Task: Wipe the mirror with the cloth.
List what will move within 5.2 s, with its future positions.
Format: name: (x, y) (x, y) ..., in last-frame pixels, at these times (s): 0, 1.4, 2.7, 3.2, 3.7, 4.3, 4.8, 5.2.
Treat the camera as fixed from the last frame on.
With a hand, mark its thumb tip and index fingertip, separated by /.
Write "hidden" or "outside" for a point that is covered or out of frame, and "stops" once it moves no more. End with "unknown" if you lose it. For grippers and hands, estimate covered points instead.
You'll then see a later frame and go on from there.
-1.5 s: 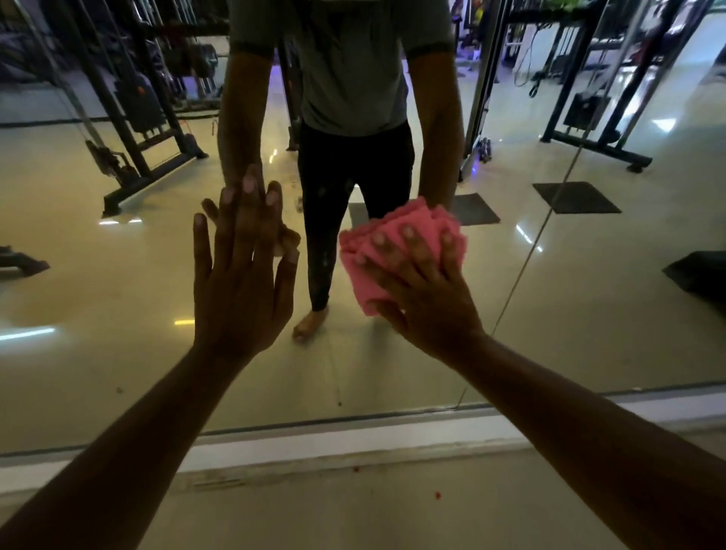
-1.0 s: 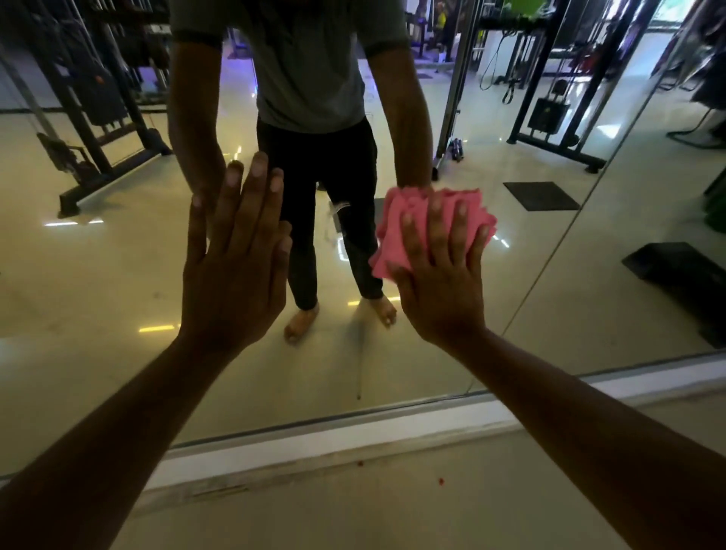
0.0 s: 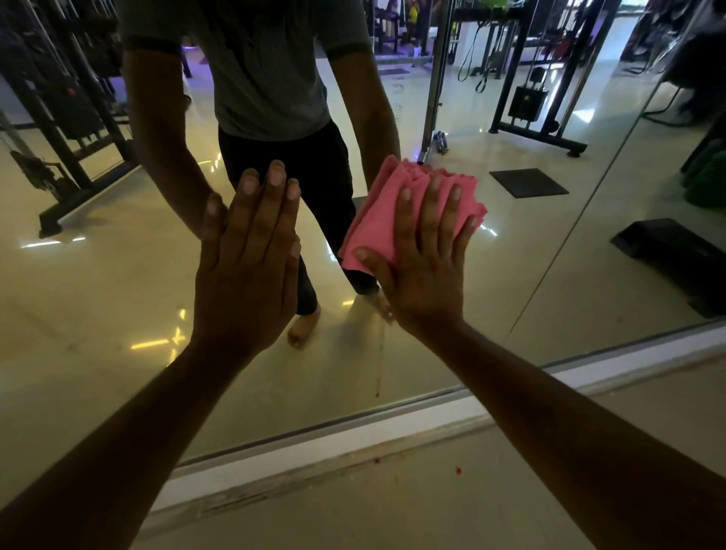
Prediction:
pink cloth: (408, 213) (451, 198) (292, 225) (259, 296) (276, 278) (212, 235) (225, 274) (251, 281)
left hand: (287, 241)/(275, 184) (338, 243)/(319, 196) (157, 267)/(122, 211) (108, 272)/(72, 215) (75, 295)/(41, 237) (67, 301)/(41, 241) (78, 299)/(48, 242) (80, 297)/(45, 241)
right hand: (364, 252)/(414, 195) (401, 233)/(452, 181) (245, 263)/(265, 203) (243, 335)/(218, 292) (236, 309)/(276, 256) (170, 267)/(216, 213) (180, 316)/(204, 257) (217, 319)/(233, 264)

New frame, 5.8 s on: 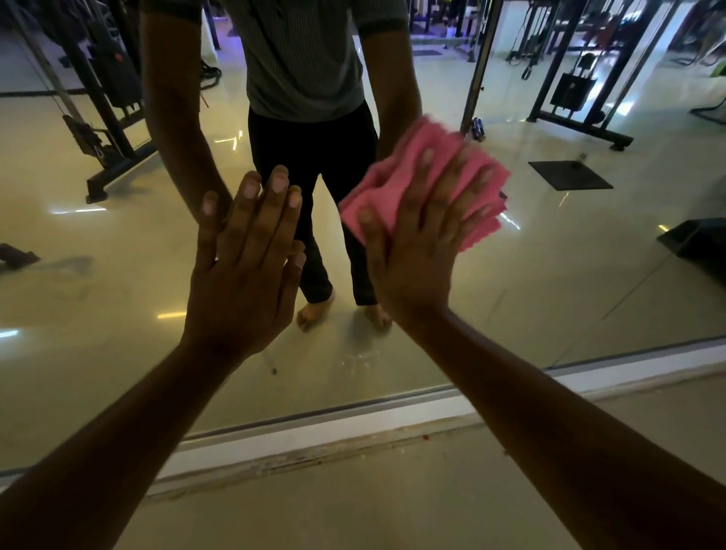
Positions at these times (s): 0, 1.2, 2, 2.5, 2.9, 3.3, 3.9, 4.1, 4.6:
pink cloth: (423, 187) (295, 212) (258, 250) (298, 285) (284, 272) (254, 252) (302, 271) (340, 257) (362, 223)
left hand: (291, 249)/(276, 190) (100, 248)/(55, 180) (112, 260)/(60, 198) (111, 260)/(58, 200) (106, 261)/(56, 200) (100, 263)/(56, 203) (173, 284)/(154, 234) (197, 282)/(153, 236) (244, 279)/(203, 234)
right hand: (377, 208)/(439, 160) (247, 238)/(289, 184) (213, 264)/(284, 232) (260, 314)/(283, 264) (246, 309)/(255, 254) (215, 283)/(235, 223) (259, 307)/(285, 250) (308, 286)/(321, 236) (315, 253)/(363, 205)

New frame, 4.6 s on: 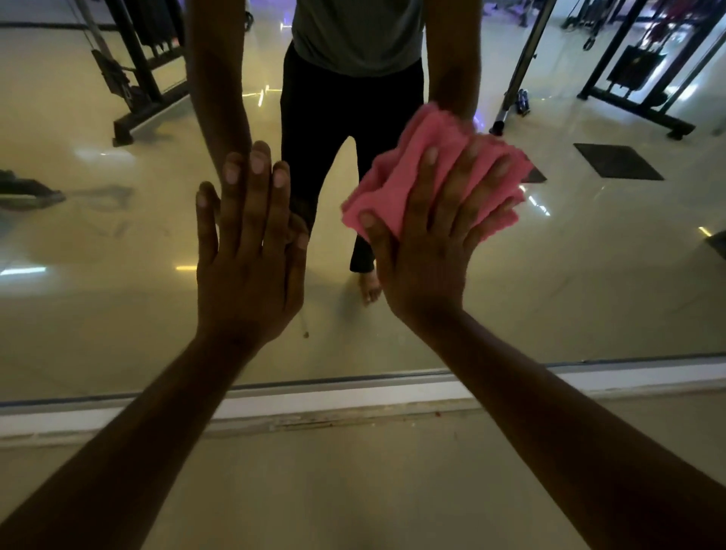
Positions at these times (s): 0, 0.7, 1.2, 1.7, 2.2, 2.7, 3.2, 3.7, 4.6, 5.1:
pink cloth: (436, 179) (293, 162) (154, 178) (157, 251) (76, 161) (139, 216) (192, 263) (194, 215) outside (20, 280)
left hand: (294, 233)/(257, 173) (85, 208)/(17, 130) outside outside outside outside outside outside outside outside
right hand: (375, 210)/(440, 158) (231, 189)/(307, 130) (103, 211)/(146, 136) (135, 291)/(110, 235) (25, 189)/(83, 128) (100, 240)/(115, 185) (180, 294)/(145, 245) (149, 230)/(194, 177) outside (16, 302)/outside

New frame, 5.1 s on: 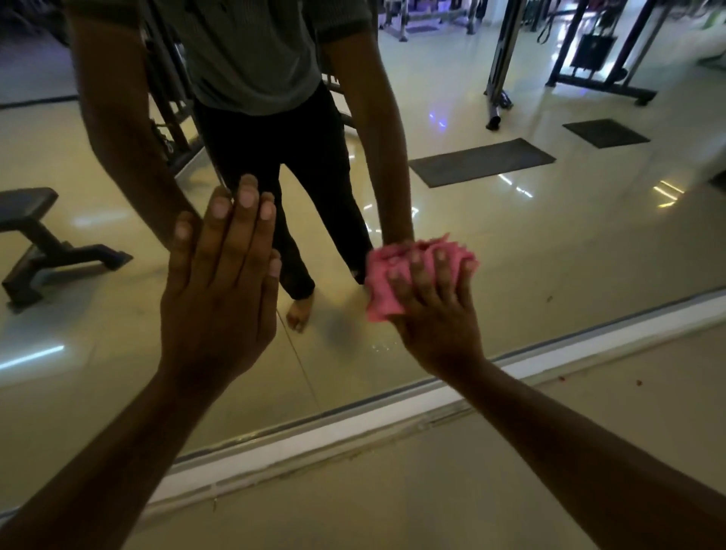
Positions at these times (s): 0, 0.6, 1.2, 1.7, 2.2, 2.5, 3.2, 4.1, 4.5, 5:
pink cloth: (420, 276) (352, 243) (341, 274) (340, 259) (139, 242) (170, 237) (168, 271) outside outside (0, 379)
left hand: (265, 262)/(247, 202) (244, 266)/(229, 206) (171, 272)/(144, 208) (113, 297)/(62, 236) outside outside outside outside outside outside
right hand: (381, 304)/(401, 256) (312, 274)/(342, 220) (318, 309)/(308, 264) (303, 281)/(327, 223) (93, 286)/(114, 218) (127, 262)/(183, 209) (125, 295)/(172, 245) outside outside (27, 396)/outside

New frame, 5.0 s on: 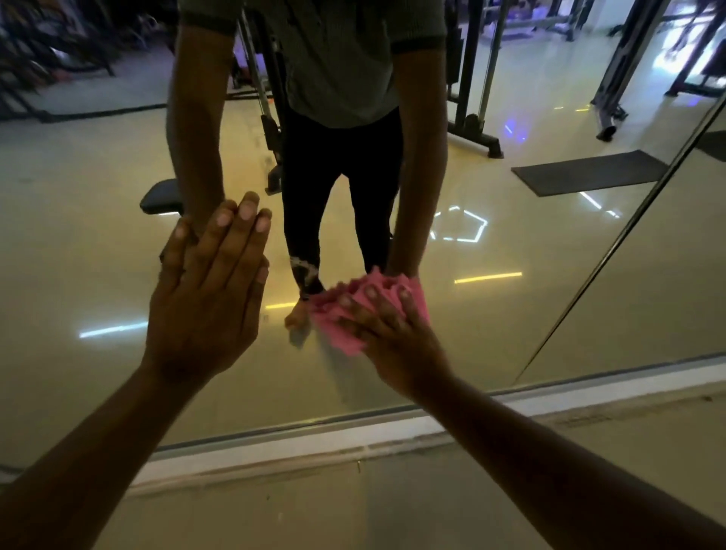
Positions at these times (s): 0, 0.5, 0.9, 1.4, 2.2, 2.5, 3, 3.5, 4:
pink cloth: (368, 310) (391, 267) (358, 289) (312, 299) (327, 294) (314, 287) (357, 297) (250, 223) (210, 330)
left hand: (256, 268)/(246, 215) (211, 274)/(191, 221) (218, 283)/(192, 234) (180, 282)/(154, 230) (187, 277)/(162, 224) (193, 267)/(164, 210) (185, 274)/(155, 227) (141, 288)/(99, 242) (39, 308)/outside
right hand: (369, 327)/(342, 301) (350, 286)/(409, 252) (316, 301)/(373, 269) (294, 332)/(283, 291) (298, 317)/(314, 268) (294, 324)/(282, 275) (324, 319)/(332, 276) (199, 263)/(231, 208) (207, 354)/(170, 320)

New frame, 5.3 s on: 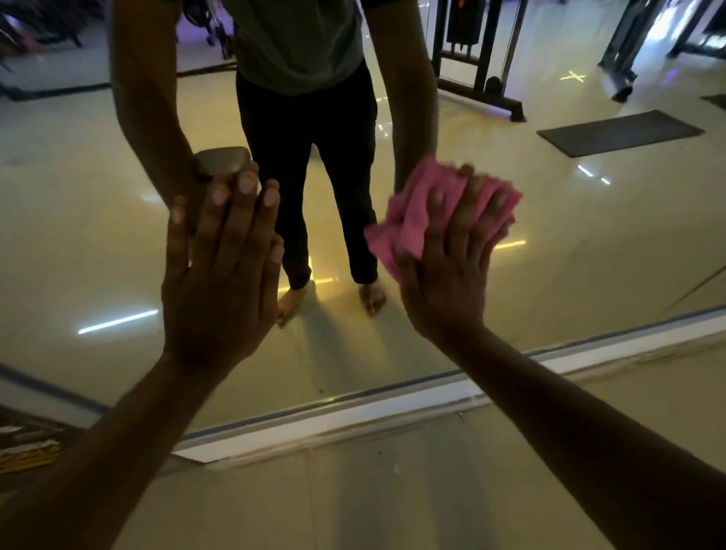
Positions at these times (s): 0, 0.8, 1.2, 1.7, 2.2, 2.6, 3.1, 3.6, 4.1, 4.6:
pink cloth: (445, 215) (345, 209) (311, 166) (265, 270) (270, 269) (253, 233) (127, 204) (181, 315) (130, 269) (10, 283)
left hand: (267, 246)/(248, 191) (195, 254)/(158, 198) (163, 253)/(116, 195) (123, 258)/(64, 198) (75, 267)/(16, 207) (57, 266)/outside (1, 279)/outside outside outside outside
right hand: (395, 237)/(454, 184) (297, 238)/(351, 172) (263, 210)/(315, 148) (232, 307)/(229, 256) (240, 301)/(244, 242) (207, 262)/(232, 196) (83, 256)/(91, 186) (187, 340)/(124, 313) (95, 286)/(118, 232) outside

